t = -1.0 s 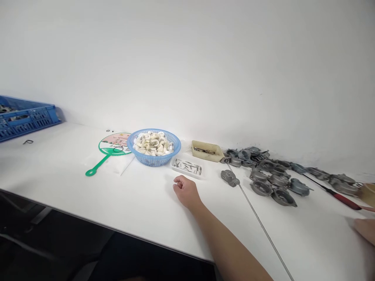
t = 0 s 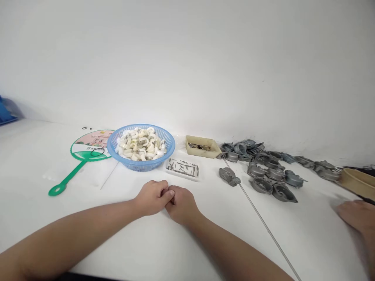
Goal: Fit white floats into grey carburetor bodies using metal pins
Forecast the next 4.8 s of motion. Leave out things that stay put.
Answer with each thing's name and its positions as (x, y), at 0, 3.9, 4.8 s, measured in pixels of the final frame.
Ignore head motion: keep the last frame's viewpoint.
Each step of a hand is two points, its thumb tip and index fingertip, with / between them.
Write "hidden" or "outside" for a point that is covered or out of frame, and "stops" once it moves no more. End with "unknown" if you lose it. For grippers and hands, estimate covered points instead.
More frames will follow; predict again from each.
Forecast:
left hand: (170, 192)/(162, 197) (172, 202)/(163, 202) (170, 204)/(162, 206)

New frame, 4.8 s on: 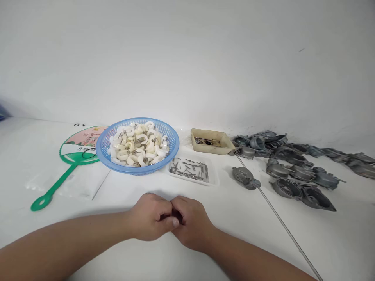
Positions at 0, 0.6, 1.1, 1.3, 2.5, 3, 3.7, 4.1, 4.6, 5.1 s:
left hand: (175, 219)/(164, 222) (174, 218)/(163, 220) (175, 220)/(164, 221) (174, 219)/(164, 220) (181, 236)/(161, 221) (177, 227)/(160, 221) (179, 233)/(161, 223) (175, 227)/(162, 222) (172, 223)/(164, 221) (162, 222)/(162, 219)

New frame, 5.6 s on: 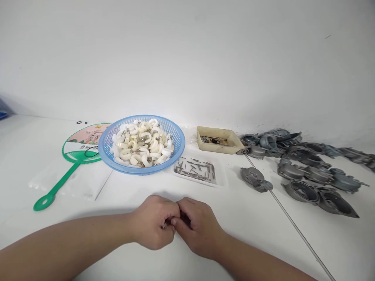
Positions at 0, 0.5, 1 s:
left hand: (166, 228)/(168, 227) (168, 225)/(170, 227) (168, 222)/(184, 226)

